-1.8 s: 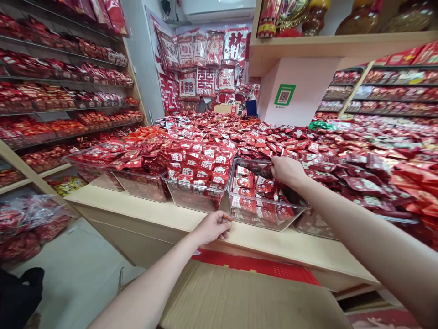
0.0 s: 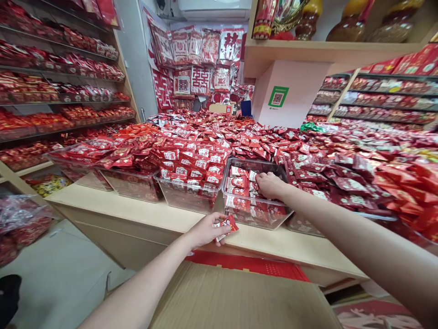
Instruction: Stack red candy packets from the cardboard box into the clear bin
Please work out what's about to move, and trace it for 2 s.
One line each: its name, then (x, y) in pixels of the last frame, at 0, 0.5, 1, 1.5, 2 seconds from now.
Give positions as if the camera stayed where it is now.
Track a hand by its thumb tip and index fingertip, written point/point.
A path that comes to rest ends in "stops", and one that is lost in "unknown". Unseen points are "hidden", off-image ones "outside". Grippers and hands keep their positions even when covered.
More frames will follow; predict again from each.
red candy packet: (228, 227) (239, 233) (257, 177) (259, 175) (255, 177)
left hand: (233, 227)/(230, 223) (238, 235)/(238, 222) (255, 183)/(252, 182) (254, 190)/(258, 192) (254, 185)/(257, 182)

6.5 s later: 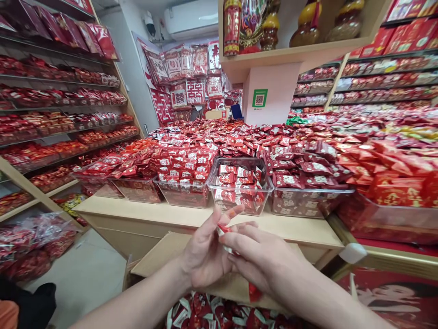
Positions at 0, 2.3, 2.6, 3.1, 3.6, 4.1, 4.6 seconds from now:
red candy packet: (225, 236) (231, 182) (235, 179) stops
left hand: (221, 211)/(244, 211) (239, 178)/(240, 179) (240, 177)/(238, 172) (236, 174)/(236, 171) (233, 171)/(232, 167) (233, 170)/(233, 167) (233, 167)/(230, 165)
right hand: (235, 259)/(220, 245) (245, 194)/(241, 185) (243, 196)/(242, 189) (245, 186)/(244, 186) (244, 178)/(242, 180) (246, 182)/(244, 183) (244, 182)/(243, 181)

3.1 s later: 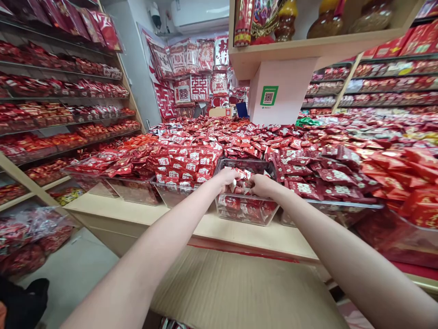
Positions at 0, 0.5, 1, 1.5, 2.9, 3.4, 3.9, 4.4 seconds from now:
red candy packet: hidden hidden hidden hidden hidden hidden (183, 237) (183, 246)
left hand: (243, 178)/(243, 175) (239, 174)/(238, 170) (239, 174)/(239, 170) (240, 170)/(236, 168) (240, 161)/(238, 161) (240, 163)/(240, 160) (188, 239)/(198, 233) (186, 250)/(193, 244)
right hand: (252, 192)/(250, 192) (251, 183)/(249, 185) (253, 187)/(250, 188) (251, 187)/(249, 186) (254, 160)/(257, 161) (247, 158)/(251, 158) (258, 170)/(252, 166) (250, 172)/(249, 175)

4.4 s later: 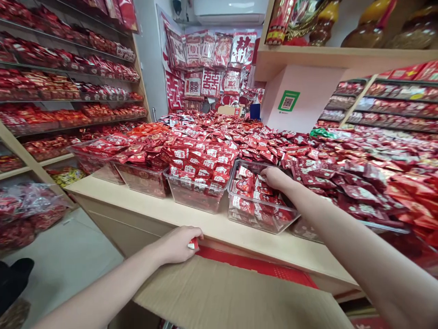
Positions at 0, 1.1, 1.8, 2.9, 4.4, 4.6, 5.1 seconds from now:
red candy packet: (194, 243) (195, 245) (196, 245) (196, 245) (252, 208) (253, 205) (279, 189)
left hand: (197, 248)/(203, 242) (197, 248)/(203, 243) (197, 247)/(203, 243) (197, 248)/(204, 244) (249, 204)/(242, 194) (245, 204)/(239, 196) (239, 202)/(238, 200)
right hand: (265, 176)/(264, 179) (247, 184)/(248, 183) (245, 190)/(248, 183) (246, 179)/(249, 177) (261, 209)/(260, 214) (270, 205)/(263, 202) (276, 195)/(272, 189)

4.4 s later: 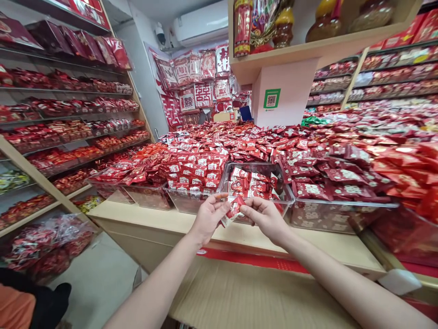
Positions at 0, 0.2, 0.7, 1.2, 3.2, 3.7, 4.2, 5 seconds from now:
red candy packet: (235, 207) (235, 205) (255, 186) (237, 181) hidden hidden hidden hidden
left hand: (230, 205)/(227, 197) (227, 205)/(224, 199) (225, 204)/(225, 202) (232, 180)/(238, 177) (242, 189)/(244, 183) (242, 192)/(242, 190) (245, 193)/(248, 182) (241, 185)/(245, 177)
right hand: (241, 207)/(243, 212) (247, 203)/(243, 201) (252, 193)/(250, 188) (237, 192)/(235, 188) unknown

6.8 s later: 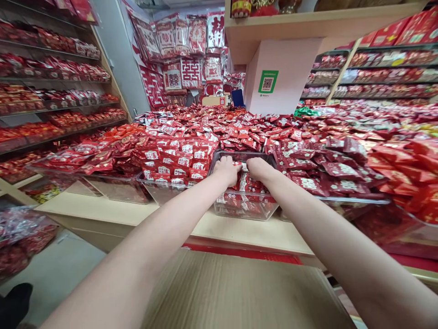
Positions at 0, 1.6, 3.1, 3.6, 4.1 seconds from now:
right hand: (251, 171)/(249, 170) (246, 194)/(240, 183) (244, 179)/(237, 176) (243, 181)/(239, 180) (240, 179)/(240, 175)

